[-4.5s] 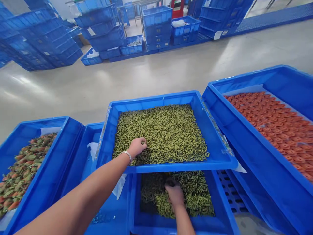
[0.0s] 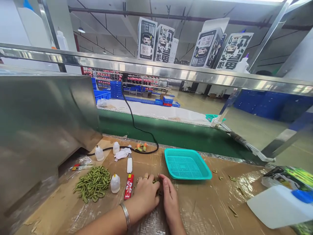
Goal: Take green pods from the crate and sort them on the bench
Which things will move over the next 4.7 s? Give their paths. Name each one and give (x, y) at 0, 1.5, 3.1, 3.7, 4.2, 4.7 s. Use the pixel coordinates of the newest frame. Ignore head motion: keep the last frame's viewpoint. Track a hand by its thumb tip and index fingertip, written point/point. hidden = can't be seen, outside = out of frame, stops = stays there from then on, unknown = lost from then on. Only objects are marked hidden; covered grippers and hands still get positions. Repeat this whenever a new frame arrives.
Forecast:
handful of green pods: (157, 185) (143, 191) stops
right hand: (165, 180)/(160, 176) (160, 183)/(159, 179) (152, 180)/(155, 182) unknown

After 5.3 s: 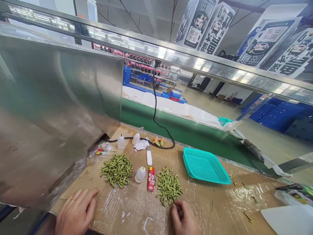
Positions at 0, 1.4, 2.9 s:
left hand: (95, 197)/(97, 193) (95, 196)/(98, 193) (111, 204)/(112, 201)
right hand: (174, 204)/(173, 205) (165, 200)/(164, 200) (174, 190)/(174, 179)

